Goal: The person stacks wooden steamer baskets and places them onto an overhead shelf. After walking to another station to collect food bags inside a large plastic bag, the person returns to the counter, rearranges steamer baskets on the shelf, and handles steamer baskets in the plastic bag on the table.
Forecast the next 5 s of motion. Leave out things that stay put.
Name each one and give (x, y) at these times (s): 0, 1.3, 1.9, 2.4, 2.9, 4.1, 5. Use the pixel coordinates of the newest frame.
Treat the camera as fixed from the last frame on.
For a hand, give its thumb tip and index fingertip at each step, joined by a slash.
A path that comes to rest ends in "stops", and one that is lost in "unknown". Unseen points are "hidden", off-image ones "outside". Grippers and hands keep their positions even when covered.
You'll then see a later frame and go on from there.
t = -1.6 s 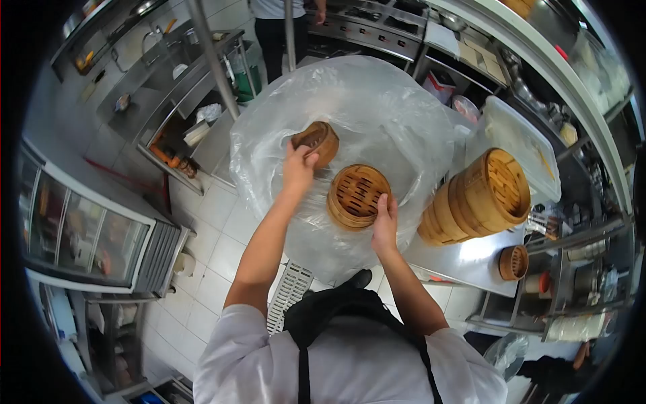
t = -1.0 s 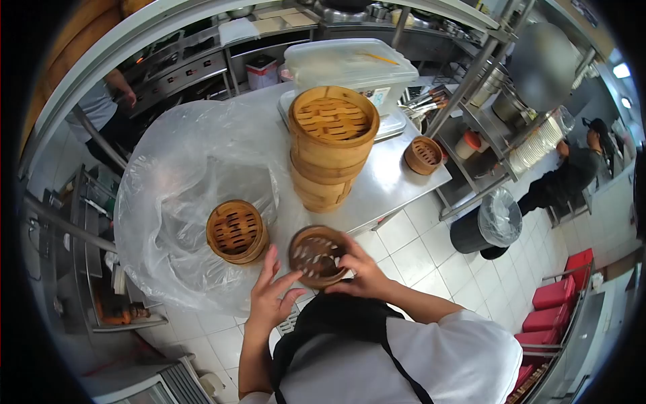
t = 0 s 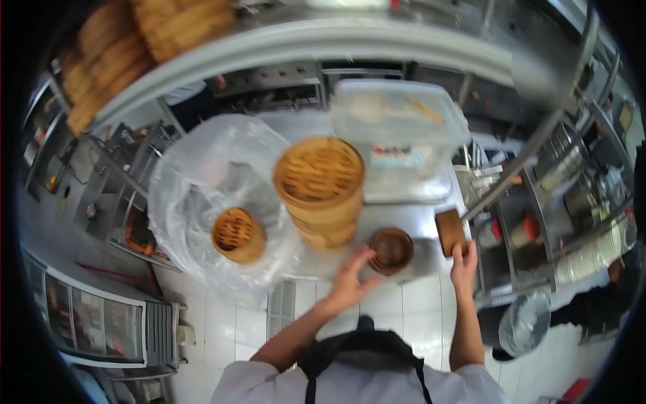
dark brown bamboo steamer basket: (390, 250) (384, 263) (120, 249) (60, 105) hidden (79, 88) (79, 88)
reddish brown bamboo steamer basket: (450, 232) (407, 252) (94, 209) (51, 91) hidden (68, 70) (68, 70)
light bamboo steamer basket: (234, 231) (234, 231) (234, 231) (234, 231) (234, 231) (78, 222) hidden
light bamboo steamer basket: (247, 252) (247, 252) (247, 252) (247, 252) (247, 252) (91, 260) hidden
left hand: (378, 280)/(372, 254) (395, 283)/(367, 246) (130, 275)/(69, 230) unknown
right hand: (456, 247)/(458, 241) (437, 254)/(417, 237) (144, 275)/(145, 173) (114, 261)/(124, 194) unknown

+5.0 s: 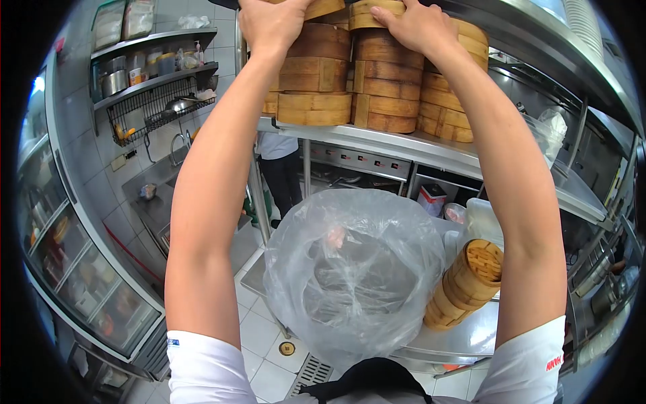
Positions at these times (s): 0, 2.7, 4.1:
light bamboo steamer basket: (378, 14) (394, 28) (394, 28)
tall stack of bamboo steamers: (465, 284) (465, 284) (477, 303)
left hand: outside (462, 195)/(452, 157) (451, 330)/(445, 308)
right hand: (376, 9)/(411, 1) (517, 65)/(519, 56) (491, 327)/(488, 314)

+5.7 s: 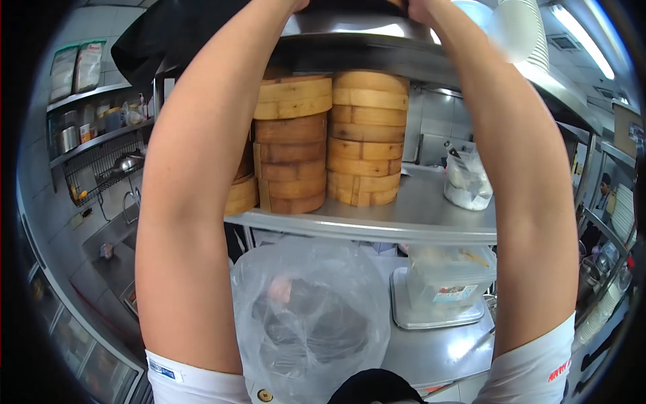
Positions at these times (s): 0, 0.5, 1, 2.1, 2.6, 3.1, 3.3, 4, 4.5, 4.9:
large clear plastic bag: (311, 313) (311, 313) (311, 313) (390, 358) (503, 402) hidden hidden hidden hidden hidden
left hand: outside outside (274, 140)/(221, 100) outside/(408, 402) outside unknown
right hand: outside outside (424, 84)/(443, 56) outside unknown

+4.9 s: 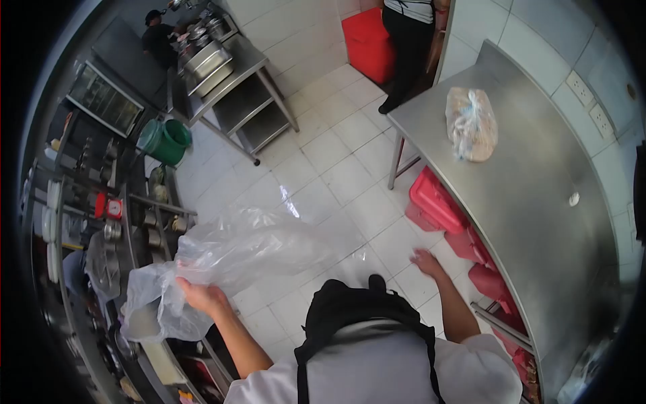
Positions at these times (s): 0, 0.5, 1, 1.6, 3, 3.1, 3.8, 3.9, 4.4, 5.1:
large clear plastic bag: (217, 261) (245, 147) (313, 50) (356, 6) outside outside outside (491, 0) outside (540, 7)
left hand: (179, 274)/(181, 263) (246, 137)/(256, 131) (284, 47)/(289, 44) (364, 21)/(366, 22) (461, 6)/(467, 3) (464, 7)/(469, 6) outside outside/(482, 1) (510, 9)/(510, 11) (538, 21)/(541, 22)
right hand: (408, 259)/(414, 249) (372, 120)/(377, 108) (384, 75)/(395, 69) (364, 25)/(367, 8) outside outside (490, 13)/(491, 16) (495, 11)/(496, 12) outside (530, 2)/(534, 2)

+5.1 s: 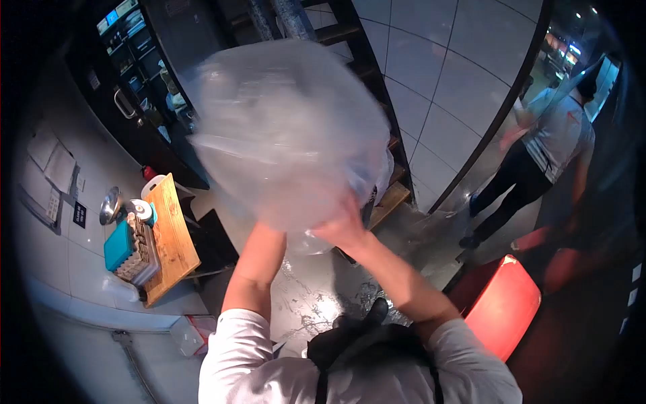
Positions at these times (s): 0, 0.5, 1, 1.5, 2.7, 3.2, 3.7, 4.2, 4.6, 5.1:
large clear plastic bag: (290, 139) (268, 147) (304, 146) (306, 157) (474, 148) hidden hidden hidden hidden hidden
left hand: (306, 166)/(302, 151) (266, 177)/(245, 146) (322, 154)/(316, 132) (335, 175)/(341, 162) (508, 205)/(509, 195) (520, 149)/(516, 143) (512, 123)/(507, 121) (500, 88)/(495, 87) (481, 65)/(476, 63) (453, 46)/(447, 45)
right hand: (309, 208)/(309, 184) (301, 142)/(310, 128) (349, 220)/(343, 197) (348, 130)/(348, 117) (533, 148)/(536, 137) (597, 170)/(607, 165) (552, 226)/(554, 230) (530, 121)/(530, 123) (513, 129)/(513, 132) (465, 72)/(465, 73)

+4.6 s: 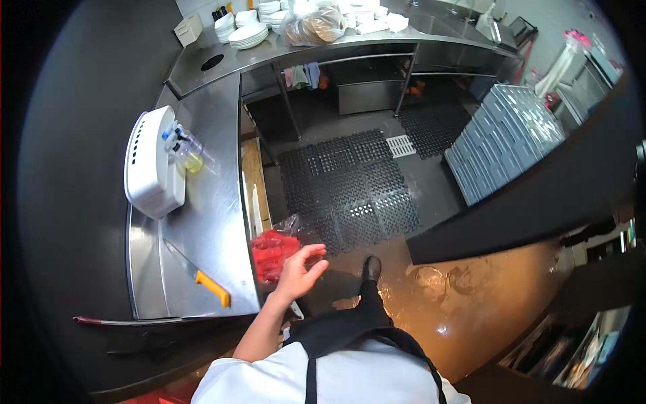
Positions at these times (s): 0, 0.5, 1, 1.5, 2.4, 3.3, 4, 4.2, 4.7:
knotted plastic bag of steamer baskets: (314, 23) (314, 23) (314, 23) (315, 21) (309, 15) (310, 14) (312, 17) (305, 1) outside
left hand: (326, 263)/(322, 247) (319, 149)/(308, 140) (295, 44)/(289, 42) (299, 13)/(291, 17) (299, 8)/(292, 5) (294, 5)/(287, 1) (296, 9)/(293, 2) (289, 9)/(273, 2) outside
right hand: (396, 355)/(397, 356) (419, 181)/(421, 181) (383, 108)/(383, 110) (297, 2)/(291, 2) outside (298, 2)/outside outside outside outside

